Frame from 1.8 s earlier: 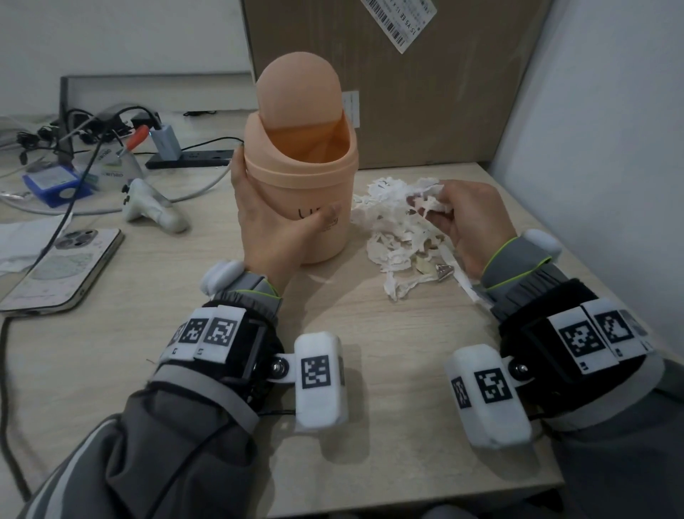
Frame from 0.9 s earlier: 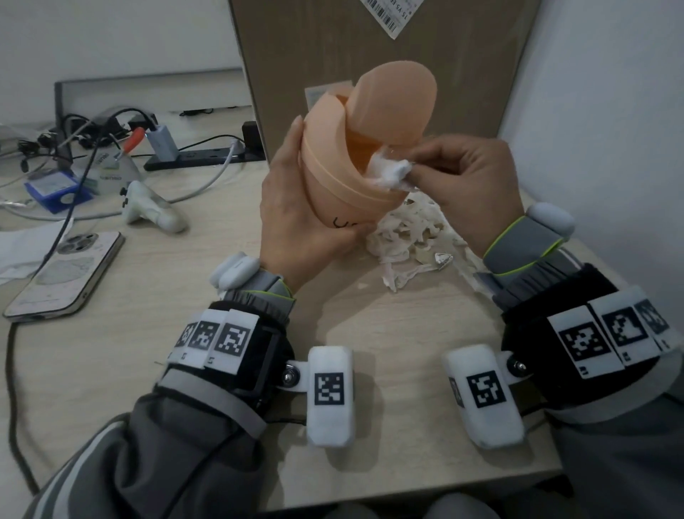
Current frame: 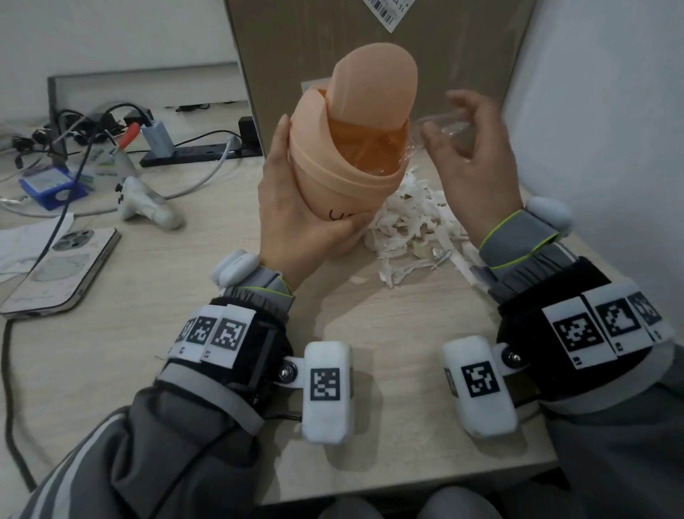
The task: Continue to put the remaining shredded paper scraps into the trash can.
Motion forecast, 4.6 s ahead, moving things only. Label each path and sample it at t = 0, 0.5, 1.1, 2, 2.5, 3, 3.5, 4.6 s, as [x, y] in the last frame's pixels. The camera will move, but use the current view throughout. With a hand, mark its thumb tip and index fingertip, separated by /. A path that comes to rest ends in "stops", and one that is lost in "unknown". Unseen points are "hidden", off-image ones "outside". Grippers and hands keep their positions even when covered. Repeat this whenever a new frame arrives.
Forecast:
peach mini trash can with swing lid: [344, 158] [352, 157] [337, 153] [371, 167] [321, 146] [310, 159] stops
clump of white paper scraps: hidden hidden hidden hidden hidden [431, 225] [441, 181] [426, 196]
left hand: [369, 208]/[279, 126] [373, 214]/[290, 124] [364, 205]/[274, 125] [385, 223]/[319, 120] [354, 195]/[255, 125] [345, 193]/[241, 133] [346, 195]/[244, 133] [346, 195]/[247, 132]
right hand: [421, 121]/[441, 99] [376, 161]/[366, 191] [417, 119]/[391, 155] [366, 189]/[392, 235] [431, 145]/[436, 152] [412, 244]/[415, 225] [446, 172]/[430, 165] [414, 207]/[418, 182]

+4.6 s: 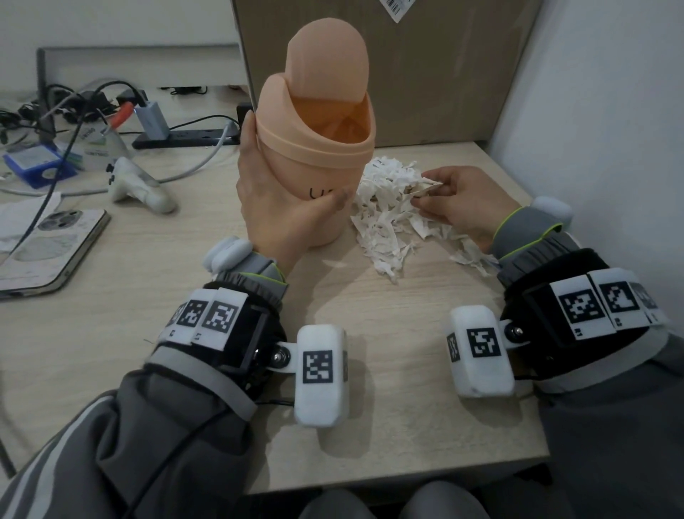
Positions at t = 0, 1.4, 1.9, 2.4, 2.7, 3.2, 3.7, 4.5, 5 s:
peach mini trash can with swing lid: [315, 144] [363, 148] [355, 141] [364, 145] [359, 142] [322, 139] [317, 140] [307, 142] [313, 144]
clump of white paper scraps: [425, 190] [437, 145] [398, 143] [385, 156] [381, 153] hidden hidden hidden hidden
clump of white paper scraps: hidden hidden hidden hidden hidden hidden hidden [440, 218] [444, 195]
left hand: [347, 184]/[247, 115] [382, 207]/[304, 108] [378, 201]/[291, 108] [380, 206]/[302, 111] [376, 205]/[296, 109] [354, 184]/[251, 112] [351, 181]/[242, 111] [341, 182]/[235, 116] [343, 185]/[240, 114]
right hand: [413, 200]/[418, 176] [384, 148]/[376, 172] [421, 113]/[438, 94] [392, 143]/[386, 139] [447, 99]/[394, 132] [506, 121]/[477, 173] [447, 164]/[439, 211] [416, 238]/[424, 207] [434, 188]/[441, 185]

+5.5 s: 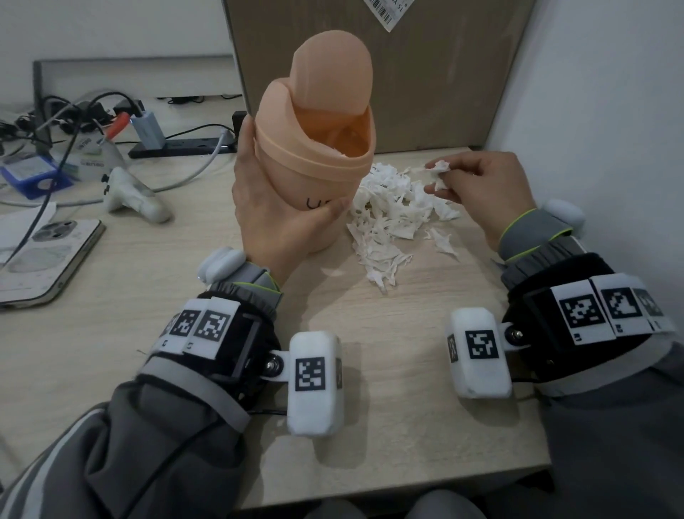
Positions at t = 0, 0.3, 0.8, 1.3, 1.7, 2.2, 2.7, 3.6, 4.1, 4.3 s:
peach mini trash can with swing lid: [314, 154] [324, 154] [360, 158] [357, 156] [334, 152] [306, 152] [310, 152] [342, 150] [363, 153] [357, 151]
clump of white paper scraps: [437, 175] [423, 149] hidden hidden hidden hidden hidden hidden hidden hidden
clump of white paper scraps: hidden hidden hidden hidden hidden [384, 250] [417, 190] [407, 145] [390, 174] [390, 170]
left hand: [346, 195]/[243, 121] [350, 200]/[256, 120] [376, 217]/[296, 113] [374, 215]/[293, 114] [361, 200]/[262, 119] [342, 189]/[237, 128] [344, 190]/[238, 126] [367, 203]/[276, 119] [379, 215]/[297, 116] [378, 210]/[293, 116]
right hand: [442, 174]/[426, 170] [422, 158]/[419, 138] [379, 163]/[375, 176] [392, 141]/[361, 185] [451, 109]/[423, 150] [383, 267]/[372, 248] [405, 179]/[413, 177] [421, 135]/[404, 115] [396, 138]/[377, 172] [442, 104]/[400, 137]

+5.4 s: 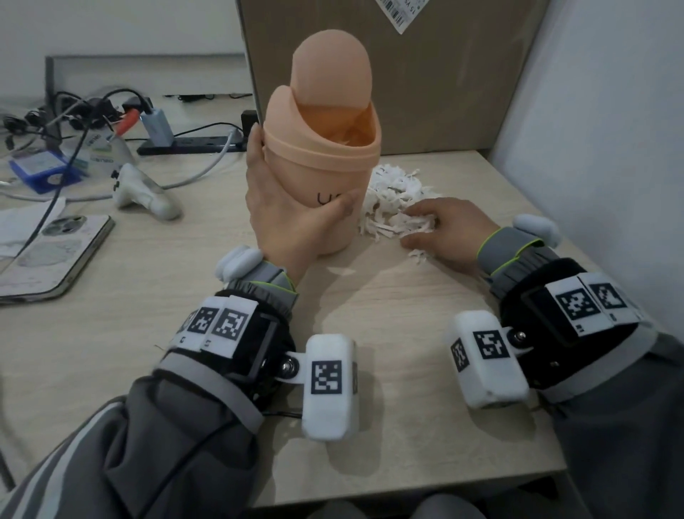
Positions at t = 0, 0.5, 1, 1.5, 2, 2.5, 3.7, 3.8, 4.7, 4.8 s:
peach mini trash can with swing lid: [322, 153] [325, 153] [326, 153] [329, 153] [339, 154] [365, 153] [371, 156] [372, 156] [313, 150] [316, 150]
clump of white paper scraps: [415, 224] [433, 236] [436, 202] [431, 196] [429, 164] [406, 144] hidden hidden hidden hidden
left hand: [354, 191]/[254, 129] [356, 191]/[258, 128] [356, 191]/[258, 129] [358, 192]/[261, 127] [367, 196]/[274, 122] [387, 209]/[300, 115] [387, 212]/[306, 116] [390, 213]/[307, 117] [350, 185]/[244, 123] [352, 186]/[246, 123]
right hand: [401, 239]/[403, 209] [426, 240]/[415, 225] [453, 184]/[427, 180] [423, 182]/[429, 187] [438, 160]/[438, 143] [417, 139]/[423, 124] [462, 119]/[398, 170] [439, 125]/[392, 186] [444, 205]/[464, 229] [430, 194]/[439, 229]

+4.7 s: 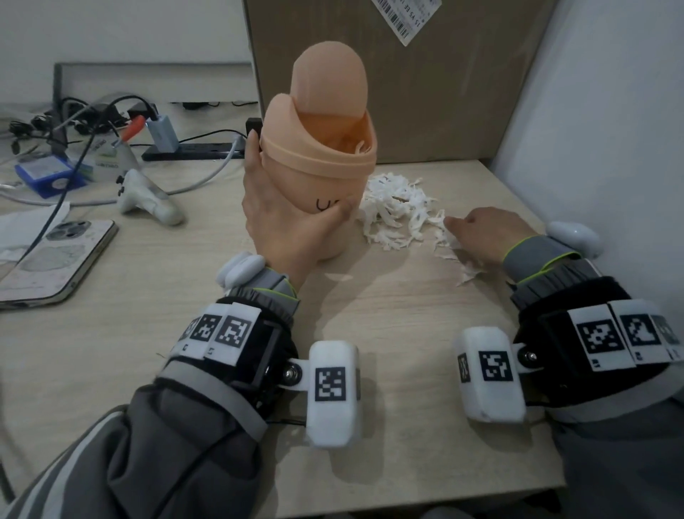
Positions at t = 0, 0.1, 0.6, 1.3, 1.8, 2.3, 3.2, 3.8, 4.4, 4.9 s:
peach mini trash can with swing lid: [318, 159] [321, 160] [317, 158] [319, 159] [322, 160] [324, 160] [354, 159] [368, 161] [372, 162] [344, 153]
clump of white paper scraps: hidden hidden hidden [414, 229] [418, 217] [418, 221] [459, 139] [428, 145] hidden hidden
left hand: [356, 195]/[251, 132] [357, 196]/[253, 132] [356, 191]/[249, 134] [356, 194]/[251, 134] [357, 197]/[255, 134] [360, 197]/[258, 133] [380, 209]/[291, 126] [390, 216]/[308, 127] [389, 217]/[307, 127] [375, 201]/[273, 128]
right hand: [447, 215]/[467, 238] [433, 204]/[441, 238] [446, 207]/[453, 254] [394, 248]/[406, 211] [439, 212]/[421, 212] [410, 206]/[425, 212] [461, 128]/[458, 92] [424, 142]/[433, 107] [450, 133]/[392, 174] [480, 150]/[468, 217]

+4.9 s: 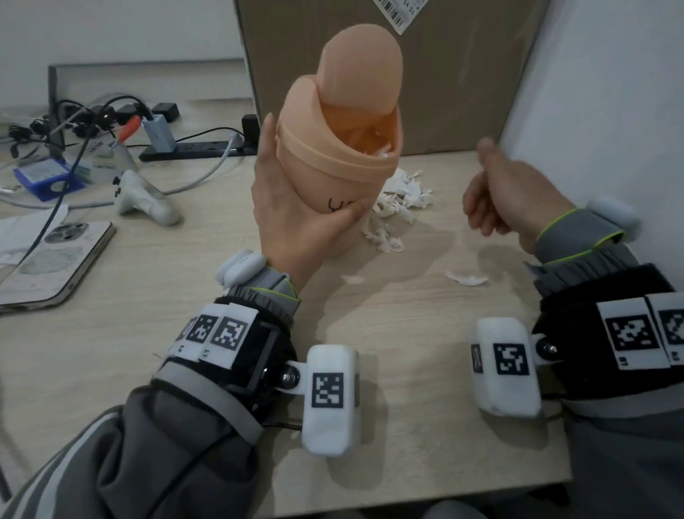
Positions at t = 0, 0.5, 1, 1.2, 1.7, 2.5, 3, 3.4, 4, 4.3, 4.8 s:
peach mini trash can with swing lid: [338, 147] [304, 146] [272, 150] [264, 152] [265, 155] [269, 153] [267, 153] [264, 154] [285, 153] [304, 155] [323, 157]
pile of shredded white paper: [395, 204] [395, 204] [395, 204] [395, 204] [375, 199] [397, 233] [402, 250] stops
left hand: [369, 194]/[265, 123] [343, 180]/[232, 127] [311, 179]/[208, 140] [304, 180]/[200, 141] [305, 184]/[203, 144] [310, 179]/[208, 142] [306, 179]/[206, 142] [307, 179]/[205, 144] [321, 181]/[219, 134] [337, 187]/[238, 137] [353, 193]/[256, 136]
right hand: [478, 139]/[466, 209] [410, 196]/[396, 238] [459, 179]/[447, 206] [426, 187]/[412, 212] [378, 172]/[399, 157] [377, 230]/[371, 208] [368, 202]/[363, 185] [345, 228]/[348, 219] [419, 210]/[416, 198] [409, 256]/[401, 226] [441, 205]/[438, 203]

